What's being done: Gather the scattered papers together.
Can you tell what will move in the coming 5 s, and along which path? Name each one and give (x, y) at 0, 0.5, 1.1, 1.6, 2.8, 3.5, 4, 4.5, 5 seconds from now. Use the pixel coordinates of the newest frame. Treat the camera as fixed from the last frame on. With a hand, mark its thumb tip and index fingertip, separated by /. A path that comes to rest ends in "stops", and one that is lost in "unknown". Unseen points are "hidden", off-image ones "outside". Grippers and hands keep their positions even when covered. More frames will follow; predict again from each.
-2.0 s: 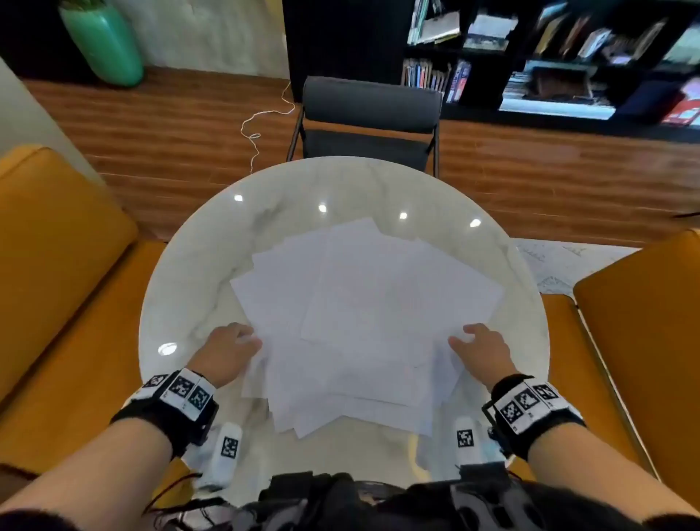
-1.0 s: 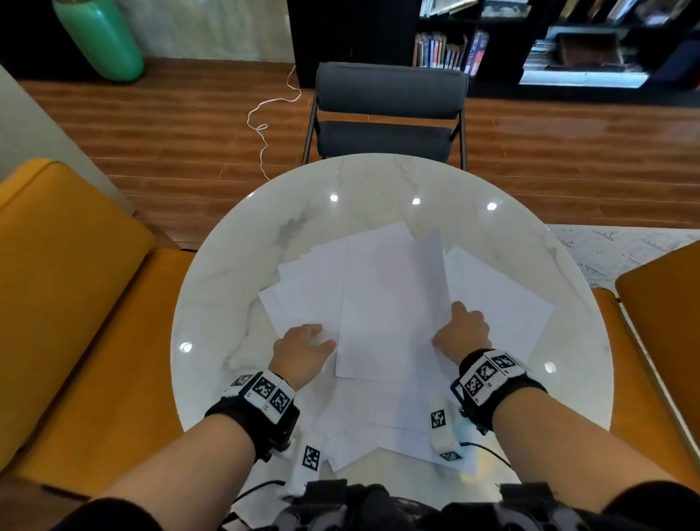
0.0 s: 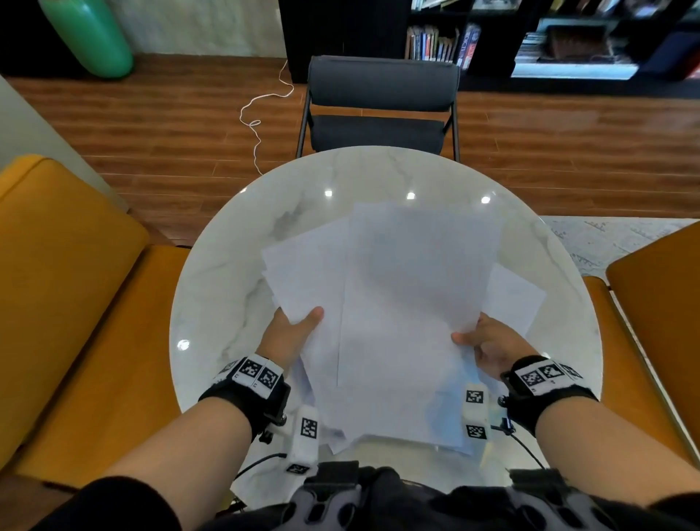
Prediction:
stack of white paper sheets: (394, 326) (377, 330) (380, 335) (381, 330) stops
left hand: (318, 306)/(304, 301) (322, 312)/(316, 313) (345, 323)/(321, 320) (294, 312)/(287, 318) (302, 312)/(299, 313) (320, 306)/(321, 304) (294, 307)/(280, 299) (312, 304)/(287, 301) (311, 314)/(298, 309)
right hand: (444, 338)/(441, 314) (418, 343)/(412, 321) (408, 344)/(408, 321) (483, 334)/(533, 352) (452, 315)/(461, 309) (421, 322)/(432, 313) (435, 322)/(441, 316) (430, 301)/(437, 300) (437, 300)/(438, 297)

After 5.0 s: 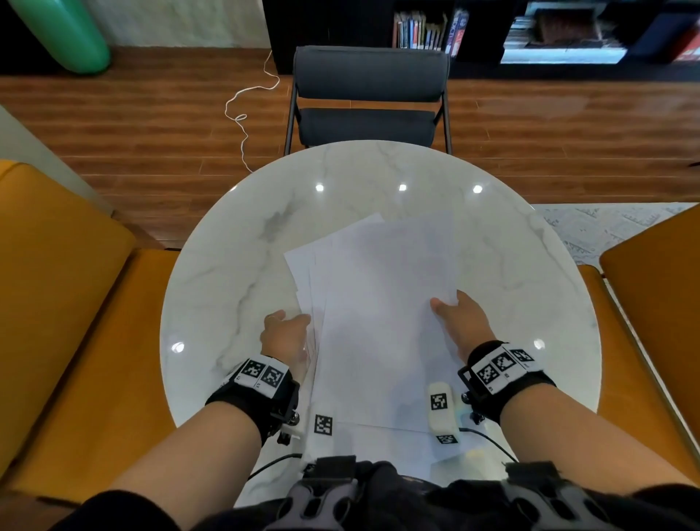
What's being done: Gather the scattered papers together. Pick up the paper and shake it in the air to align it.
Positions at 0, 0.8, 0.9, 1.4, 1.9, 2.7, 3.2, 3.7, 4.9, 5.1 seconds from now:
stack of white paper sheets: (380, 331) (372, 337) (373, 339) (377, 340) (383, 315) (425, 116) (390, 295) (385, 199) (385, 237) (383, 221)
left hand: (307, 318)/(292, 314) (323, 318)/(302, 319) (317, 322)/(316, 323) (324, 325)/(322, 326) (330, 310)/(323, 302) (325, 202)/(318, 173) (314, 247)/(300, 221) (301, 214)/(303, 200) (341, 259)/(329, 238) (328, 239)/(308, 211)
right hand: (435, 299)/(435, 295) (416, 318)/(427, 305) (417, 316)/(435, 297) (416, 326)/(420, 310) (427, 305)/(422, 288) (495, 182)/(516, 159) (450, 258)/(455, 237) (447, 244)/(445, 217) (416, 268)/(425, 246) (427, 250)/(437, 225)

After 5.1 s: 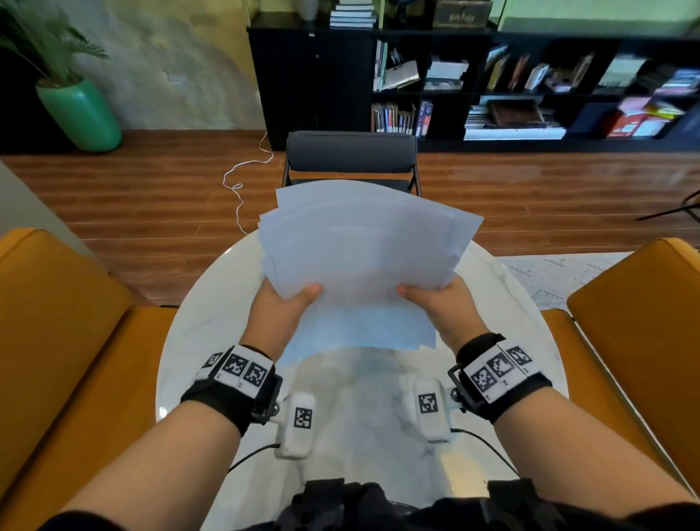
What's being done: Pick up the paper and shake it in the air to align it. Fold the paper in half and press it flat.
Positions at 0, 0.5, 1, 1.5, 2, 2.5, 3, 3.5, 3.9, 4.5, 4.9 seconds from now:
stack of white paper sheets: (361, 268) (355, 291) (358, 295) (359, 298) (359, 296) (359, 292) (356, 280) (354, 317) (358, 298) (346, 318) (337, 314)
left hand: (316, 284)/(299, 262) (297, 304)/(288, 276) (302, 286)/(283, 259) (308, 299)/(299, 275) (307, 294)/(305, 274) (296, 273)/(275, 239) (272, 282)/(270, 265) (286, 319)/(277, 296) (276, 298)/(273, 279) (276, 295)/(286, 295) (278, 275)/(292, 278)
right hand: (398, 291)/(405, 271) (405, 302)/(410, 281) (409, 284)/(423, 261) (400, 299)/(408, 273) (409, 278)/(441, 238) (409, 265)/(407, 263) (427, 282)/(429, 261) (417, 314)/(423, 296) (423, 301)/(423, 278) (405, 287)/(420, 243) (374, 309)/(376, 286)

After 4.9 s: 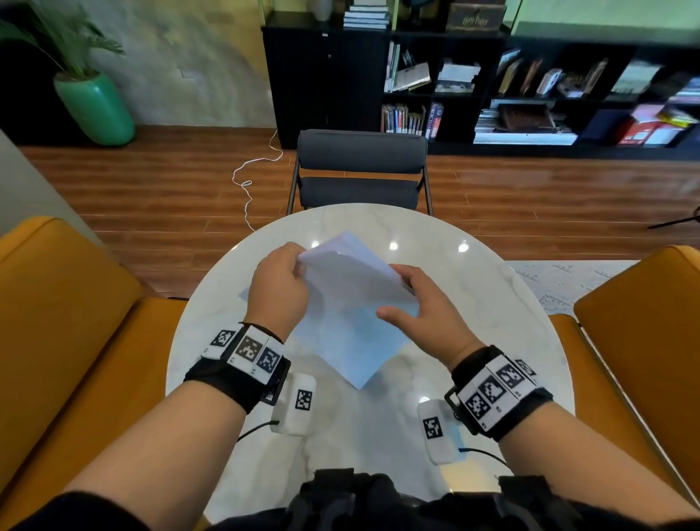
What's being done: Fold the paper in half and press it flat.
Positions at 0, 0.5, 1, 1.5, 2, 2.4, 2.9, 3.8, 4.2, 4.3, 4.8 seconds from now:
stack of white paper sheets: (348, 307) (370, 286) (370, 305) (373, 308) (365, 312) (367, 288) (368, 339) (378, 303) (369, 325) (367, 328) (360, 324)
left hand: (291, 266)/(304, 270) (310, 286)/(285, 257) (315, 300)/(311, 280) (317, 319)/(317, 305) (317, 277)/(319, 261) (290, 287)/(282, 267) (290, 334)/(291, 325) (316, 299)/(284, 270) (317, 322)/(308, 303) (319, 326)/(312, 309) (322, 328)/(309, 310)
right hand: (384, 303)/(386, 281) (423, 290)/(422, 278) (418, 307)/(418, 286) (419, 326)/(418, 310) (422, 283)/(411, 271) (442, 284)/(440, 262) (439, 345)/(438, 334) (427, 305)/(426, 299) (410, 311)/(420, 287) (405, 315)/(417, 292) (401, 319)/(411, 295)

